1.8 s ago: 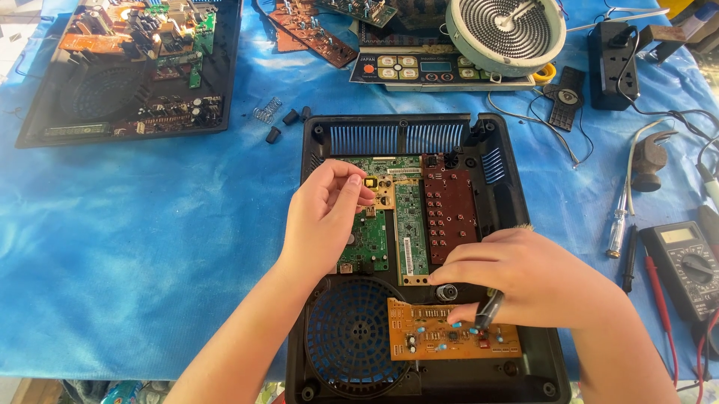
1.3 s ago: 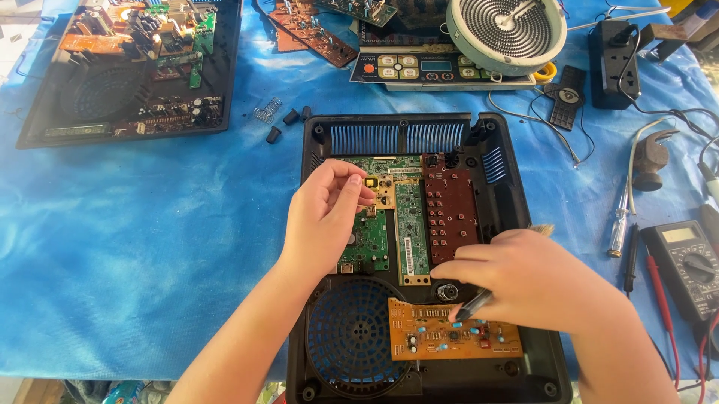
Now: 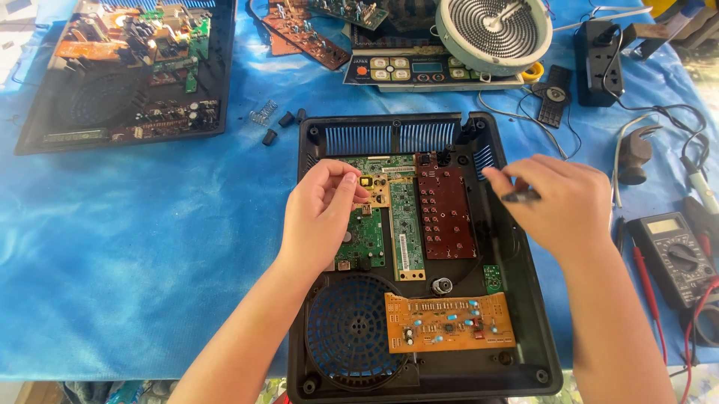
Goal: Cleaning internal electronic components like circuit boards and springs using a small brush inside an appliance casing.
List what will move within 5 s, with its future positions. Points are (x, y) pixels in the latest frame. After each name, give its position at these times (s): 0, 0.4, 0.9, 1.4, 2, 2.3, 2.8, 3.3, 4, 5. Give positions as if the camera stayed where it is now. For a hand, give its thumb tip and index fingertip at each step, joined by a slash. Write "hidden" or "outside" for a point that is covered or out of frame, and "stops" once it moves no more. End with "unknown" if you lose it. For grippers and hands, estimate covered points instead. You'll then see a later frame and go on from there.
small paintbrush with grey and black handle: (528, 194) (536, 160) (551, 158) (593, 48) (544, 257) (486, 238) (464, 155) (418, 134) (374, 192) (362, 180)
small metal coil spring: (267, 110) (267, 110) hidden hidden (282, 108) (280, 106) (315, 127) (328, 142) (310, 136) (159, 123)
left hand: (349, 177)/(361, 179) (220, 125)/(248, 128) (291, 141)/(267, 112) (291, 125)/(268, 99) (286, 115)/(279, 103) (283, 113)/(278, 98) (304, 132)/(328, 113) (326, 152)/(347, 139) (309, 141)/(327, 131) (168, 131)/(185, 116)
right hand: (491, 166)/(511, 188) (521, 143)/(530, 173) (540, 128)/(553, 167) outside/(577, 30) (457, 223)/(472, 219) (427, 203)/(454, 211) (531, 102)/(445, 134) (459, 96)/(409, 133) (375, 195)/(364, 207) (371, 190)/(343, 192)

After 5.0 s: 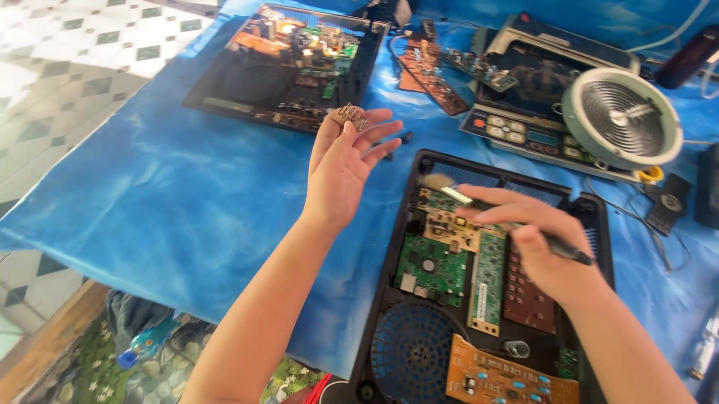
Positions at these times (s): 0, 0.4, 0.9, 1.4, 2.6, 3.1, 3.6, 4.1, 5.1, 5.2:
small paintbrush with grey and black handle: (506, 218) (496, 214) (480, 250) (470, 275) (480, 268) (527, 207) stops
small metal coil spring: (352, 116) (342, 145) (410, 175) (412, 174) (404, 168) (432, 182) (431, 184) stops
left hand: (351, 124)/(366, 116) (342, 146)/(355, 131) (403, 177)/(421, 164) (406, 177)/(424, 167) (395, 170)/(411, 158) (426, 194)/(445, 182) (425, 192)/(446, 177) (429, 194)/(448, 182) stops
right hand: (519, 229)/(475, 222) (489, 226)/(468, 211) (493, 263)/(457, 266) (477, 295)/(438, 304) (495, 271)/(454, 286) (552, 195)/(514, 207) (545, 201)/(511, 212) (554, 190)/(518, 204) stops

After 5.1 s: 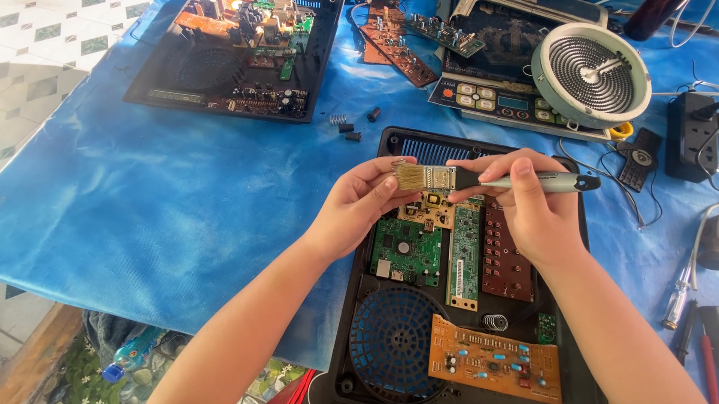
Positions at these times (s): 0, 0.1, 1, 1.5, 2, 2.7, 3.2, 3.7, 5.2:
left hand: (394, 180)/(414, 164) (394, 179)/(413, 162) (397, 181)/(413, 159) (395, 181)/(414, 161) (398, 182)/(414, 160) (404, 186)/(414, 167) (409, 195)/(409, 177) (403, 187)/(422, 169) (400, 189)/(421, 162)

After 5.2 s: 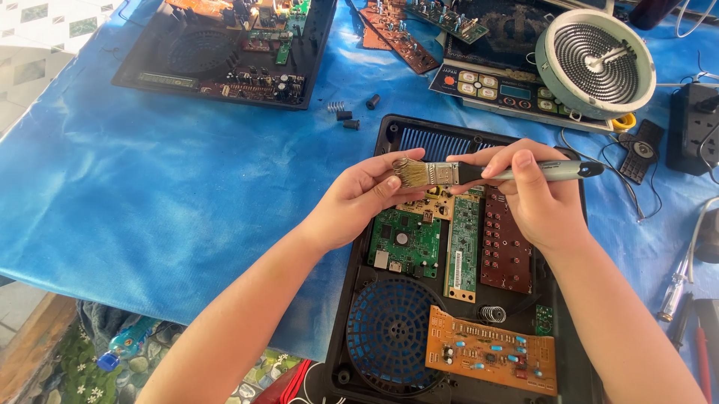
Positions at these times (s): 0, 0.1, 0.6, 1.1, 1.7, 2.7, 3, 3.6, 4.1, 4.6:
small metal coil spring: (401, 172) (401, 172) (399, 173) (402, 168) (400, 168) (385, 156) (389, 164) (386, 163) (387, 163) (415, 192)
left hand: (400, 178)/(422, 151) (399, 178)/(422, 151) (399, 180)/(423, 151) (402, 177)/(420, 154) (397, 171)/(419, 150) (379, 160)/(401, 143) (382, 167)/(407, 155) (379, 167)/(404, 152) (381, 166)/(406, 149) (412, 195)/(438, 195)
right hand: (515, 155)/(487, 180) (515, 155)/(487, 179) (512, 153)/(485, 178) (505, 160)/(475, 179) (534, 153)/(492, 181) (520, 155)/(484, 182) (510, 160)/(477, 185) (512, 157)/(477, 180) (537, 138)/(498, 165) (520, 139)/(485, 170)

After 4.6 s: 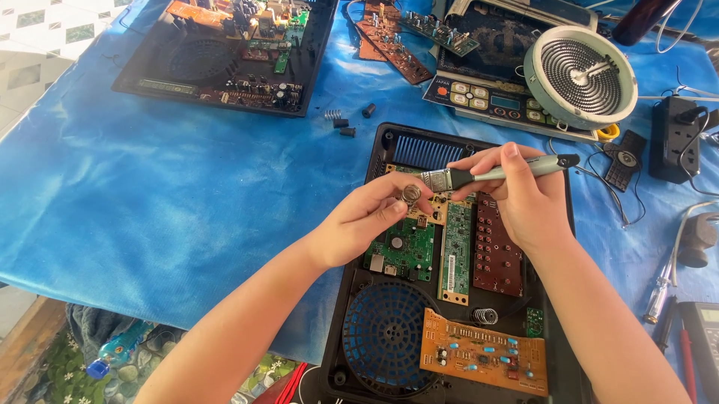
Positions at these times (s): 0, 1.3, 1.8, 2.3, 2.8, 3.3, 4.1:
small paintbrush with grey and black handle: (490, 173) (510, 164) (481, 183) (487, 178) (498, 173) (491, 173) (488, 174)
small metal coil spring: (410, 196) (402, 194) (397, 187) (405, 202) (401, 184) (393, 177) (395, 177)
left hand: (407, 198)/(432, 199) (396, 197)/(419, 198) (390, 187)/(419, 193) (397, 198)/(426, 204) (397, 187)/(421, 179) (390, 179)/(419, 173) (390, 177)/(419, 166)
right hand: (509, 147)/(476, 176) (546, 129)/(516, 161) (501, 148)/(473, 183) (513, 141)/(481, 173) (542, 139)/(503, 168) (522, 154)/(489, 174) (518, 153)/(483, 177)

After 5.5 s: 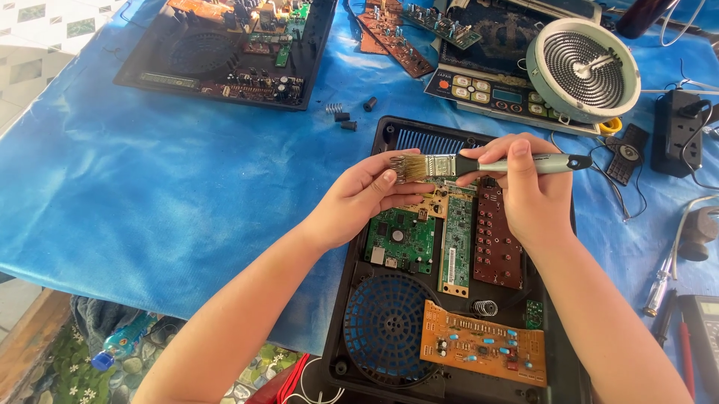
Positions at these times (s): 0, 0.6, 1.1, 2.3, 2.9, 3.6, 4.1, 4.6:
small paintbrush with grey and black handle: (492, 165) (501, 162) (494, 164) (503, 165) (495, 168) (495, 168) (497, 166) (494, 180)
left hand: (394, 170)/(420, 152) (395, 170)/(417, 154) (392, 167)/(415, 149) (398, 176)/(405, 147) (398, 174)/(410, 154) (394, 172)/(408, 153) (396, 174)/(408, 155) (397, 171)/(402, 152)
right hand: (524, 142)/(490, 166) (550, 136)/(505, 163) (525, 146)/(490, 165) (544, 140)/(501, 163) (524, 149)/(486, 169) (521, 144)/(488, 172) (525, 139)/(490, 167) (516, 156)/(478, 186)

